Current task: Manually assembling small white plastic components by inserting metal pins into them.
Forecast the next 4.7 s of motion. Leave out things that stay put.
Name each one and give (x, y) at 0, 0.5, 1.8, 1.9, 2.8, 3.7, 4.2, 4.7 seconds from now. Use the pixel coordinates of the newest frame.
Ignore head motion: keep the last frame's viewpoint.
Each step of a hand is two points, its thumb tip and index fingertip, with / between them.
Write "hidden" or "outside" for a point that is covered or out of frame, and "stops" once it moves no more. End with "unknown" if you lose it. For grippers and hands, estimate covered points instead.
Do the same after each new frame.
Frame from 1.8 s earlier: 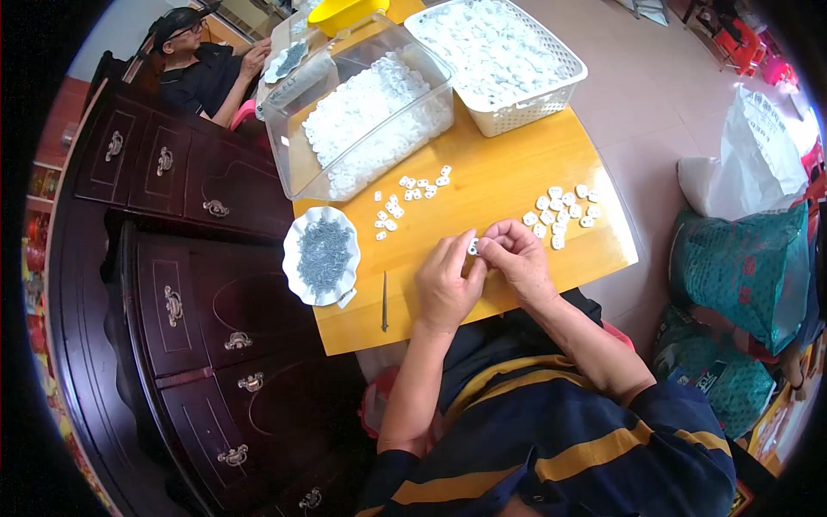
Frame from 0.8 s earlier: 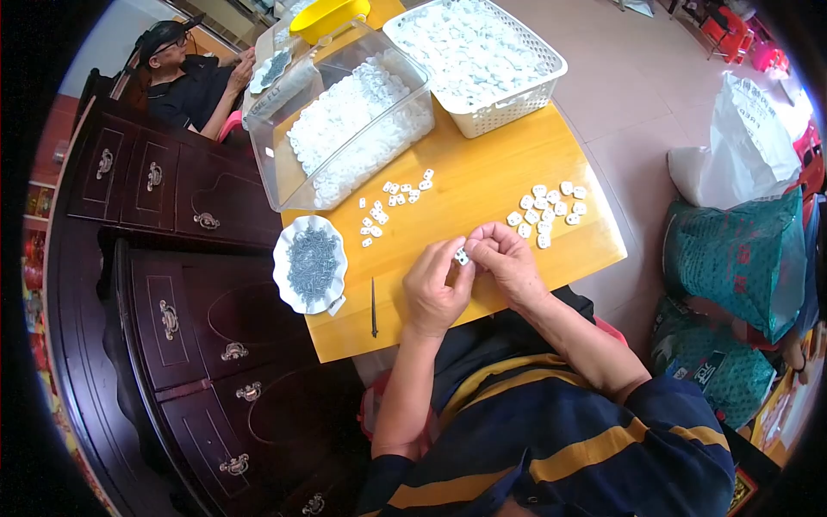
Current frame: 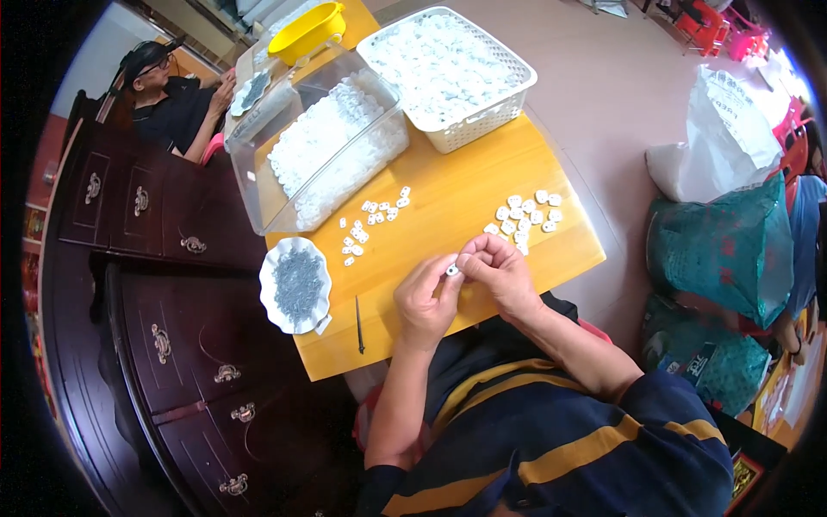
small white plastic component: (452, 270) (605, 201) hidden hidden hidden hidden hidden hidden
bunch of assembled white plastic components: (523, 217) (523, 217) hidden hidden (559, 199) (573, 210) (608, 182) hidden
left hand: (456, 271)/(454, 256) (522, 274)/(499, 208) (588, 196)/(578, 198) (587, 196)/(577, 199) (546, 132)/(544, 159) (574, 140)/(572, 164) (441, 48)/(446, 54) (423, 252)/(431, 253)
right hand: (462, 259)/(463, 255) (615, 178)/(600, 178) (564, 176)/(549, 175) (563, 178)/(549, 175) (561, 175)/(537, 173) (562, 194)/(556, 196) (615, 160)/(600, 155) (482, 27)/(472, 31)

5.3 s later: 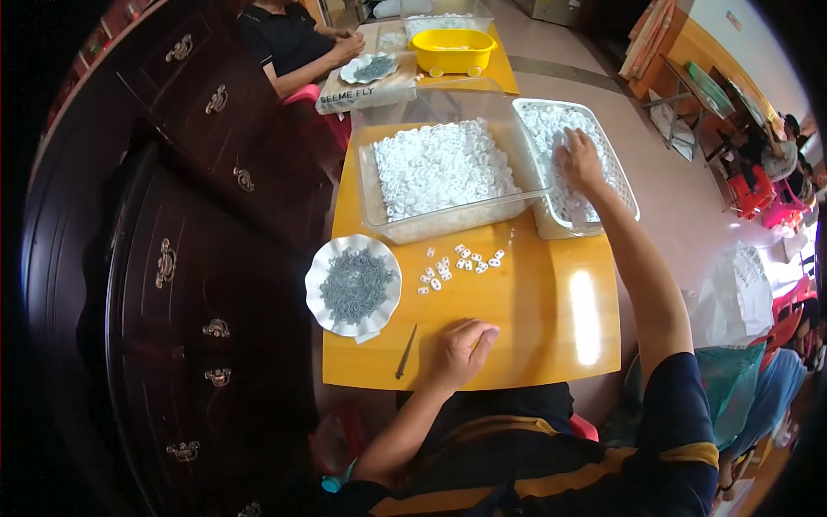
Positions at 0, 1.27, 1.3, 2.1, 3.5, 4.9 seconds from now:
handful of white plastic pieces: hidden hidden hidden hidden (509, 267) (485, 316)
left hand: (494, 331)/(492, 330) (502, 335)/(498, 334) (502, 335)/(499, 333) (507, 342)/(505, 339) (498, 323)/(487, 300) (479, 327)/(473, 294)
right hand: (556, 148)/(565, 130) (433, 172)/(423, 139) (436, 174)/(424, 141) (436, 183)/(433, 166) (502, 270)/(509, 262) (497, 329)/(490, 296)

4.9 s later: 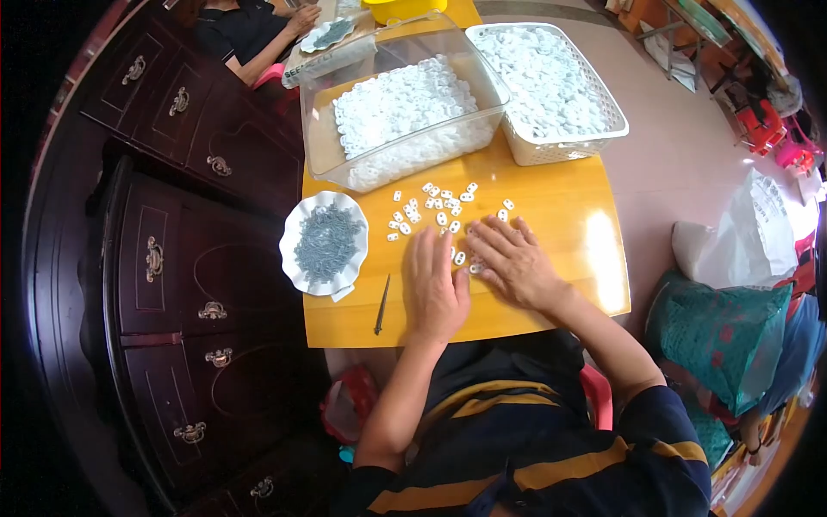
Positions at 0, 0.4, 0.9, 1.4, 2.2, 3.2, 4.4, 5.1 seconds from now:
handful of white plastic pieces: (468, 257) (472, 250) (477, 258) (482, 257) (471, 254) (456, 254) (488, 255) (488, 255)
pinch of metal pins: hidden hidden hidden hidden hidden (328, 239) (410, 219) (476, 231)
left hand: (461, 271)/(448, 234) (454, 268)/(443, 236) (445, 267)/(442, 236) (443, 268)/(441, 235) (440, 265)/(434, 234) (332, 247)/(331, 230) (404, 223)/(406, 215) (449, 226)/(452, 218)
right hand: (484, 272)/(471, 235) (491, 262)/(489, 220) (504, 258)/(497, 235) (504, 236)/(508, 205) (498, 216)/(501, 189) (468, 269)/(461, 241) (556, 184)/(526, 184) (548, 183)/(517, 185)

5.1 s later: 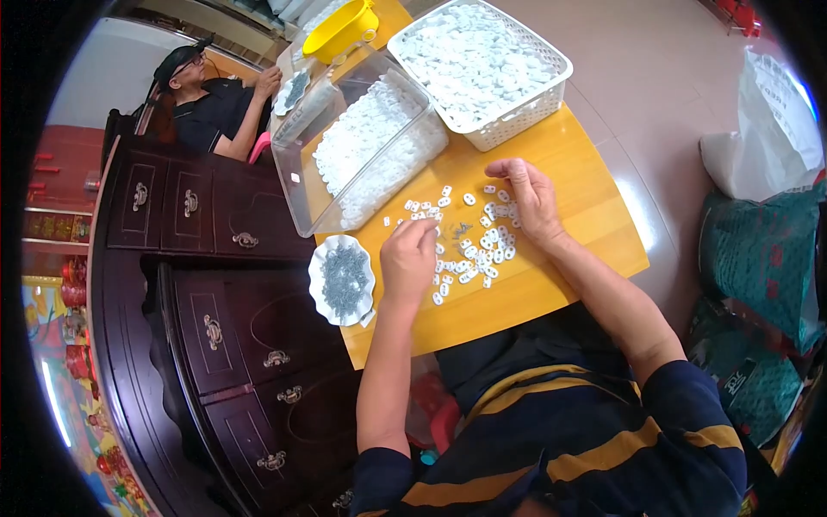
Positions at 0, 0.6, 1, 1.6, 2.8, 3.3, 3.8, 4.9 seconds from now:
left hand: (437, 234)/(437, 225) (427, 242)/(432, 222) (402, 299)/(402, 289) (434, 285)/(434, 281) (431, 271)/(430, 272) (434, 276)/(433, 276) (425, 282)/(425, 273) (493, 312)/(485, 298)
right hand: (514, 159)/(490, 171) (514, 162)/(492, 172) (517, 160)/(497, 169) (518, 151)/(503, 162) (520, 233)/(521, 225) (493, 265)/(496, 259) (500, 318)/(501, 311) (514, 313)/(507, 309)

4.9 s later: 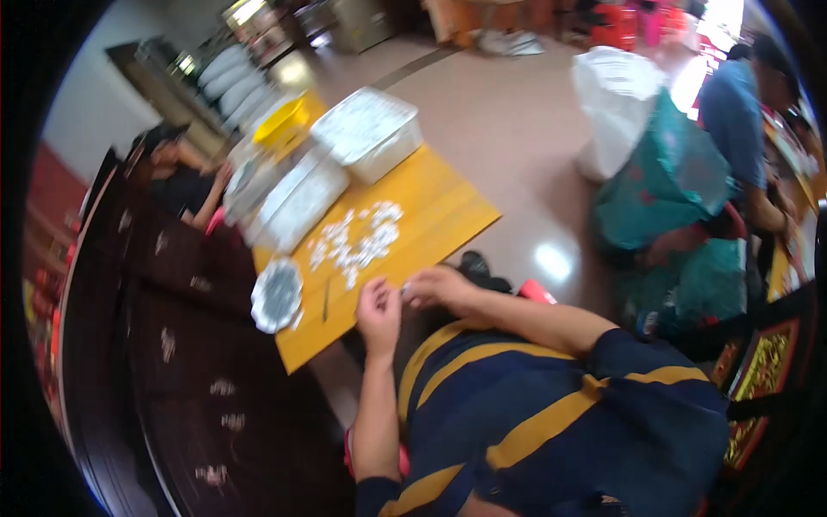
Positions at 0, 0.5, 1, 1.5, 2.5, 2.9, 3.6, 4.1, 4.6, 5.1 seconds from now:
small white plastic piece: hidden hidden hidden hidden hidden (358, 283) (396, 292) (385, 288) (375, 285) (389, 286)
left hand: (392, 290)/(384, 279) (400, 290)/(388, 278) (403, 292)/(393, 277) (402, 292)/(393, 277) (353, 288)/(348, 289) (361, 291)/(359, 286) (400, 297)/(397, 284) (371, 289)/(368, 281) (377, 286)/(377, 281) (392, 290)/(389, 278)

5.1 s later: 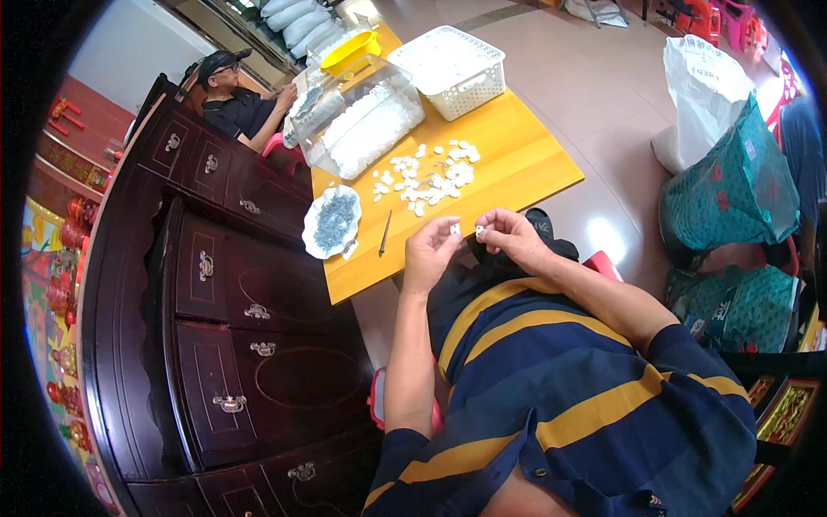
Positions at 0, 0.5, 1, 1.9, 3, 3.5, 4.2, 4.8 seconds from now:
small white plastic piece: (455, 229) (463, 231) (465, 233) (467, 237) (476, 236) stops
left hand: (458, 234)/(456, 221) (465, 238)/(464, 222) (468, 239)/(469, 225) (469, 243)/(472, 228) (486, 239)/(479, 222) stops

